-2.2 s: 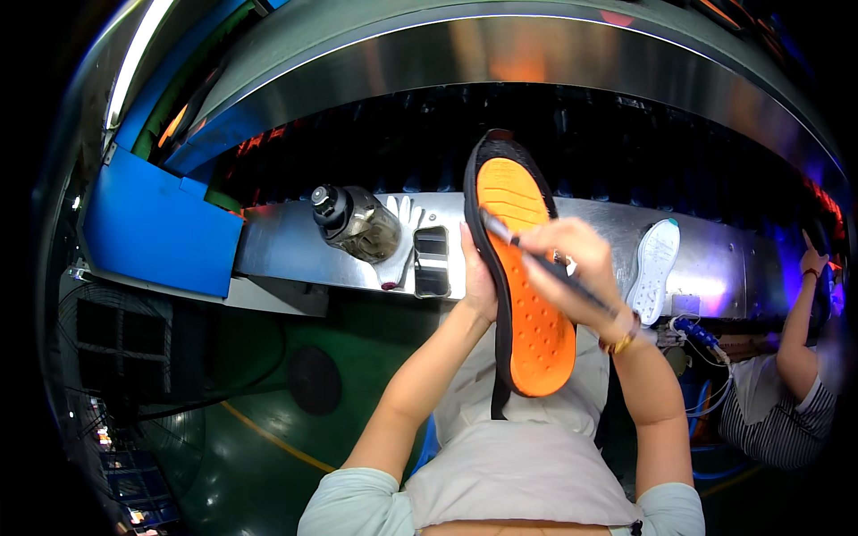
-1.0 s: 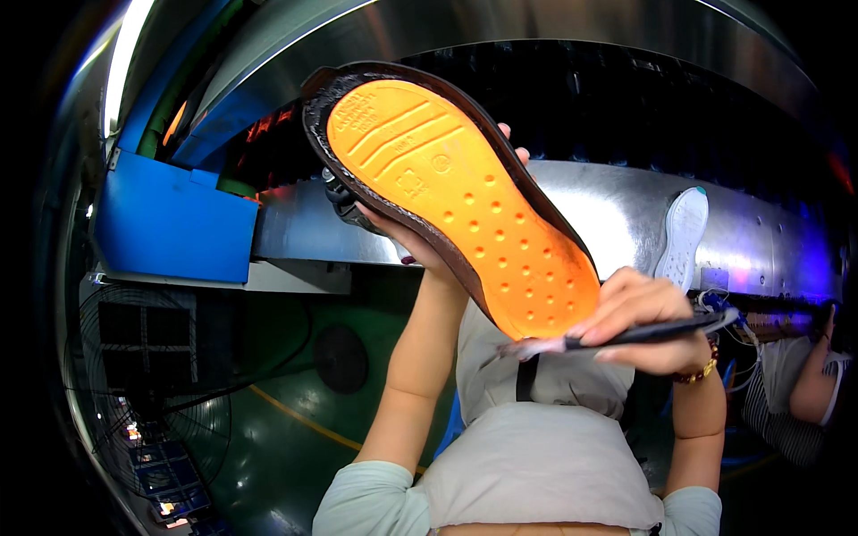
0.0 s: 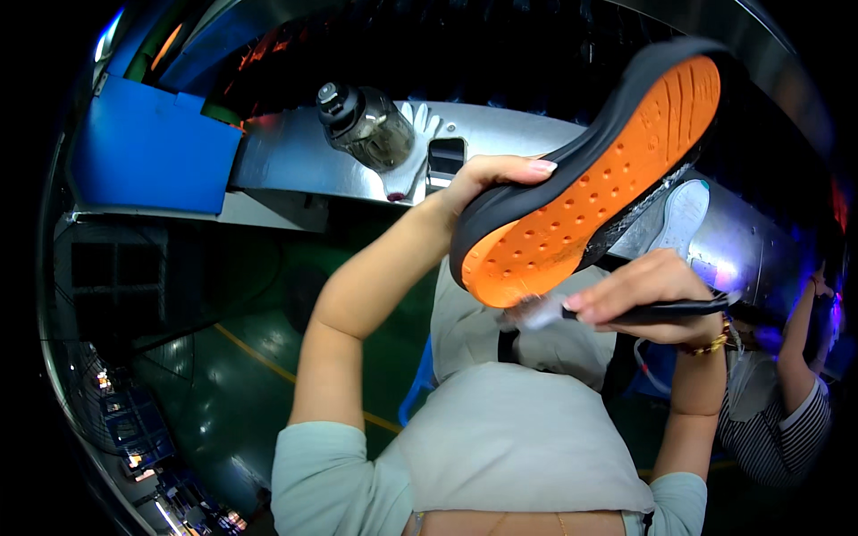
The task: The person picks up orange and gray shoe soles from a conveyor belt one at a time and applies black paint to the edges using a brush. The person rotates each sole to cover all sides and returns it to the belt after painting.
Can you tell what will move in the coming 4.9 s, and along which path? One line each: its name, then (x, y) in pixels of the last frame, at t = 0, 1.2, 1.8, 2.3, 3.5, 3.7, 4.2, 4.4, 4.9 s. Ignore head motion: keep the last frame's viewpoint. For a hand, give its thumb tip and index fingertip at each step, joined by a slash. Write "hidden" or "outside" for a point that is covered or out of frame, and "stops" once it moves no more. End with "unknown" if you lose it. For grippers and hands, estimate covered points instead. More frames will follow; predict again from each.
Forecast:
black-handled brush with tube: (619, 312) (689, 274) (625, 233) (593, 263) (681, 194) (688, 210) (698, 213) (700, 222) (647, 213)
orange sole with black rim: (593, 178) (547, 230) (555, 185) (529, 191) outside stops
orange sole with black rim: hidden hidden hidden hidden outside outside outside (448, 12) (535, 212)
left hand: (529, 163)/(574, 178) (467, 212)/(523, 216) (487, 183)/(536, 186) (482, 190)/(521, 194) outside outside outside (386, 124)/(418, 62) (474, 145)/(550, 139)
right hand: (601, 328)/(591, 313) (669, 292)/(664, 274) (616, 227)/(610, 214) (590, 254)/(581, 244) (704, 212)/(697, 199) (706, 216)/(699, 205) (700, 221)/(703, 203) (704, 232)/(708, 214) (655, 223)/(654, 202)

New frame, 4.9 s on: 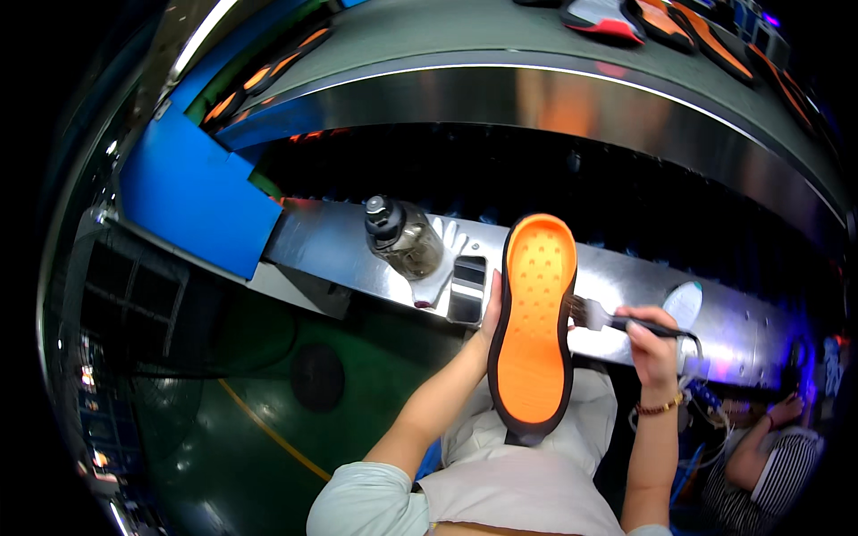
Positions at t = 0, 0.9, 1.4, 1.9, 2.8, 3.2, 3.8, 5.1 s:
black-handled brush with tube: (627, 323) (621, 290) (604, 381) (613, 384) (603, 385) (598, 382) (613, 392) (633, 273)
orange sole with black rim: (534, 326) (562, 326) (526, 286) (517, 255) (546, 233) (579, 233) (604, 324) (563, 315)
left hand: (487, 268)/(550, 263) (490, 276)/(554, 262) (454, 253)/(510, 228) (427, 215)/(492, 187) (456, 269)/(517, 236) (460, 296)/(522, 256) (559, 279)/(589, 296) (517, 267)/(595, 281)
right hand: (634, 331)/(634, 312) (594, 310)/(590, 295) (587, 375)/(583, 363) (604, 392)/(601, 376) (595, 393)/(596, 377) (588, 398)/(585, 383) (601, 409)/(593, 396) (613, 279)/(612, 262)

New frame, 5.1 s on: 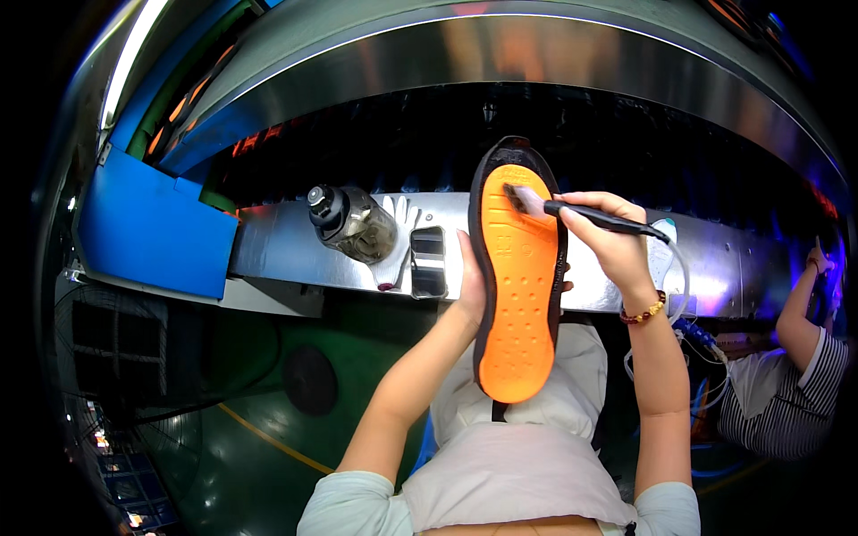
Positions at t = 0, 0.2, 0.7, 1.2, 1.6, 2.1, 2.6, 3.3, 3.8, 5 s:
black-handled brush with tube: (583, 214) (534, 310) (559, 321) (568, 327) (595, 333) (580, 352) (606, 363) (634, 319) (603, 220) (657, 257)
orange sole with black rim: (519, 271) (496, 262) (496, 271) (449, 235) (427, 228) (521, 217) (537, 316) (515, 308) (516, 285) (211, 67)
left hand: (460, 229)/(547, 230) (437, 225)/(509, 212) (420, 239)/(499, 209) (372, 227)/(469, 170) (338, 214)/(440, 148) (443, 254)/(501, 247) (522, 277)/(534, 294) (435, 283)/(463, 293) (467, 289)/(508, 285) outside
right hand: (562, 224)/(558, 206) (530, 302)/(527, 293) (549, 321)/(538, 305) (555, 337)/(546, 324) (583, 346)/(575, 327) (569, 365)/(559, 346) (599, 376)/(582, 371) (630, 336)/(620, 326) (598, 235)/(597, 220) (664, 260)/(662, 246)

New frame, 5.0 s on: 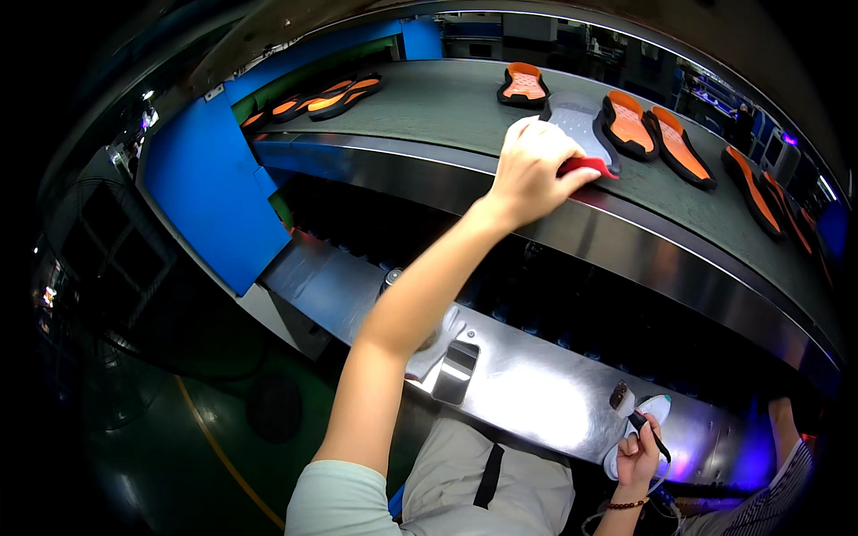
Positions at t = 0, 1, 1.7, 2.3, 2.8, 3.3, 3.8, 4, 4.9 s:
black-handled brush with tube: (641, 422) (652, 420) (660, 423) (694, 410) (678, 440) (634, 436) (581, 387) (565, 472) (605, 444)
orange sole with black rim: (523, 86) (523, 86) (510, 106) (616, 345) (608, 414) (557, 436) (563, 422) (532, 395) (559, 386)
gray sole with red tip: (583, 139) (572, 97) (576, 119) (576, 119) (576, 119) (576, 119) (576, 119) hidden hidden
left hand: (588, 178)/(571, 162) (555, 90)/(533, 83) (490, 103)/(483, 104) (547, 326)/(537, 308) (598, 409)/(579, 396) (519, 409)/(552, 413) (512, 384)/(551, 384) (479, 359)/(529, 360) (489, 354)/(549, 343)
right hand: (646, 426)/(648, 414) (655, 423)/(652, 420) (668, 427)/(668, 415) (690, 427)/(700, 412) (678, 456)/(687, 445) (633, 443)/(637, 429) (572, 387)/(574, 376) (553, 472)/(552, 461) (580, 457)/(582, 443)

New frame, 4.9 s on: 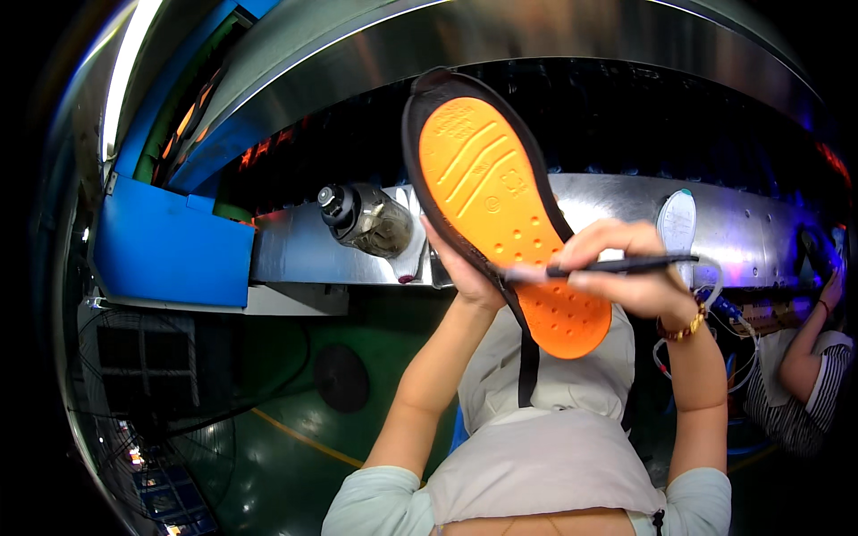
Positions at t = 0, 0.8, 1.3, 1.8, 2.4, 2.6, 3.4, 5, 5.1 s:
black-handled brush with tube: (599, 267) (612, 281) (592, 314) (625, 313) (632, 284) (644, 341) (599, 245) (592, 343) (595, 300)
orange sole with black rim: (504, 214) (462, 193) (557, 206) (555, 292) (527, 276) (493, 271) (521, 247) (492, 177) (495, 182)
left hand: (419, 217)/(489, 174) (370, 207)/(445, 146) (490, 225)/(539, 221) (507, 259)/(550, 276) (415, 247)/(483, 247) (394, 236)/(468, 222) (445, 219)/(518, 189) (436, 266)/(500, 217) (438, 259)/(493, 214)
right hand: (575, 292)/(567, 274) (613, 302)/(607, 281) (589, 338)/(579, 325) (616, 336)/(600, 331) (624, 314)/(615, 300) (631, 349)/(626, 338) (577, 268)/(567, 249) (584, 348)/(576, 322) (586, 334)/(576, 311)

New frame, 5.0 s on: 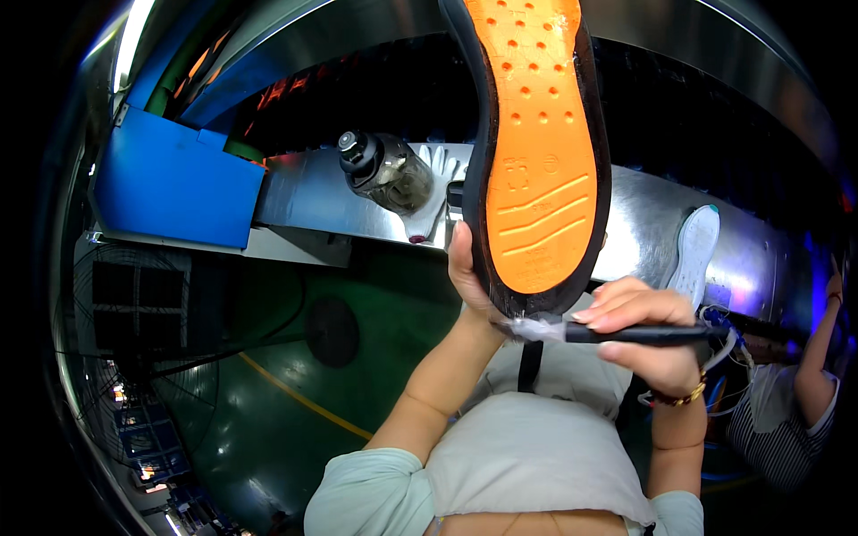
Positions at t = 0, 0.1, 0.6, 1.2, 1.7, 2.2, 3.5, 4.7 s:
black-handled brush with tube: (610, 334) (620, 290) (615, 316) (652, 333) (690, 308) (640, 288) (682, 229) (674, 237)
orange sole with black rim: (536, 141) (538, 146) (562, 146) (596, 276) (578, 276) (593, 239) (248, 3) (248, 3)
gray sole with red tip: hidden hidden hidden hidden hidden hidden outside (567, 233)
left hand: (458, 223)/(532, 186) (461, 216)/(526, 180) (463, 188)/(529, 161) (551, 241)/(573, 264) (501, 246)/(532, 267) (514, 237)/(558, 246) outside (503, 180)/(577, 182)
right hand: (600, 337)/(597, 309) (605, 323)/(600, 296) (602, 338)/(594, 320) (639, 348)/(627, 338) (678, 322)/(670, 311) (642, 294)/(632, 270) (680, 239)/(683, 217) (676, 237)/(672, 219)

